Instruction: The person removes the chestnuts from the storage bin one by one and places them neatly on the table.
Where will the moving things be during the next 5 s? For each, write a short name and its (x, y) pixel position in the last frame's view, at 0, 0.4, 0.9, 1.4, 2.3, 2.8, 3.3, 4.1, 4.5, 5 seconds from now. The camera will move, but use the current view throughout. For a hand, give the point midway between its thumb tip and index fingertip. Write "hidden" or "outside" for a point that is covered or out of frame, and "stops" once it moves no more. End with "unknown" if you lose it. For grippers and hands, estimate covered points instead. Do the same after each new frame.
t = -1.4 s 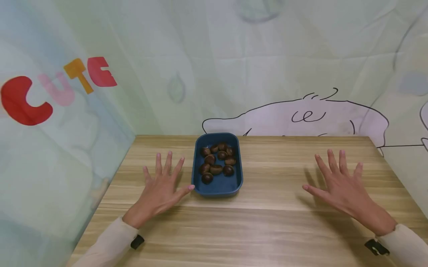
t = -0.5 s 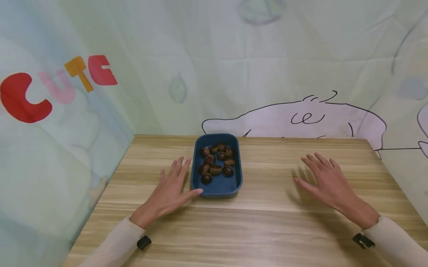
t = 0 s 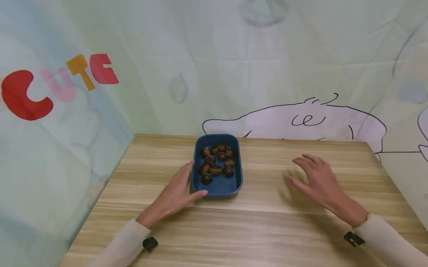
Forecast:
brown chestnut: (215, 171) (215, 171) (215, 171) (215, 171) (215, 171) (215, 171) (215, 171) (215, 171) (221, 171) (238, 172)
right hand: (282, 169) (269, 167) (253, 167) (240, 166) (218, 169) (211, 172) (209, 171) (208, 171) (214, 172) (231, 174)

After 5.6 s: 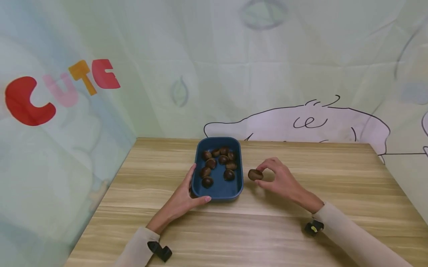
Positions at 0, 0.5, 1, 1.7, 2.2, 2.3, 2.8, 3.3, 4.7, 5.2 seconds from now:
brown chestnut: (255, 175) (264, 173) (266, 172) stops
right hand: (248, 176) (256, 174) (258, 173) (259, 173) (254, 167) (250, 166) (232, 165) (216, 167) (201, 180) (198, 186)

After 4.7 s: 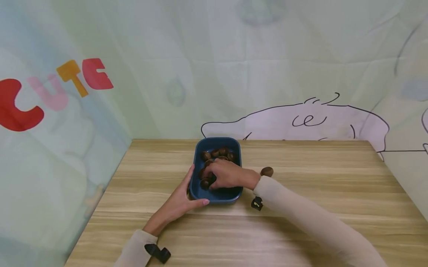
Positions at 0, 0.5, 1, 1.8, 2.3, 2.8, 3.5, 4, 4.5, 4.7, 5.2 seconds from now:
brown chestnut: (205, 184) (205, 186) (212, 181) (235, 183) (243, 187) (259, 183) (277, 178) (282, 177) stops
right hand: (199, 182) (196, 188) (205, 182) (226, 183) (235, 187) (250, 184) (268, 179) (272, 177) (275, 176) (274, 175) (270, 170)

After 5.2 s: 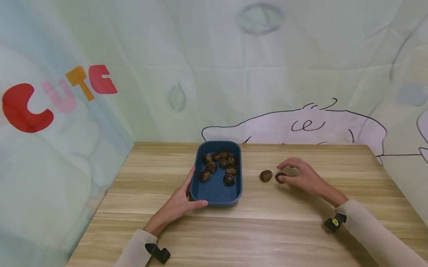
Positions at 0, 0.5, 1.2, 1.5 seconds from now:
right hand: (269, 172) (247, 170) (219, 170) (212, 172)

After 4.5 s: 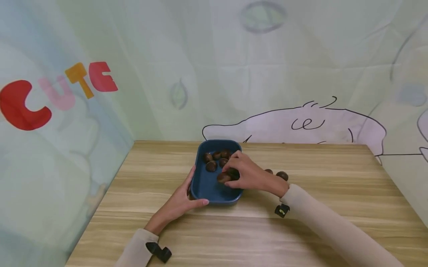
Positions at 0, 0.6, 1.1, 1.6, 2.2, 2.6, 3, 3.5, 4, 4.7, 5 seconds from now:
brown chestnut: (224, 178) (241, 178) (255, 178) (274, 178) (289, 178) (296, 179) stops
right hand: (216, 178) (233, 178) (246, 179) (266, 178) (280, 179) (286, 179) (287, 179) (288, 179) (286, 175) (267, 169) (255, 167)

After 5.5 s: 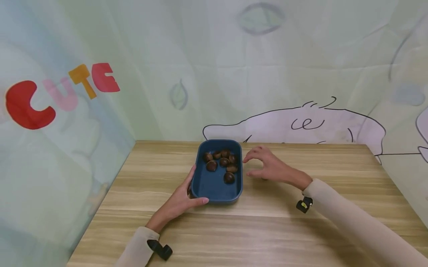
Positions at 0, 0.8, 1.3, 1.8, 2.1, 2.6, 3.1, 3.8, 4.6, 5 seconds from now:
brown chestnut: (229, 178) (229, 178) (225, 180) (224, 182) (223, 181) (223, 176) (236, 174) (250, 176) (283, 172) (293, 172)
right hand: (237, 168) (220, 175) (216, 178) (216, 181) (215, 182) (213, 177) (226, 174) (241, 176) (274, 173) (283, 173)

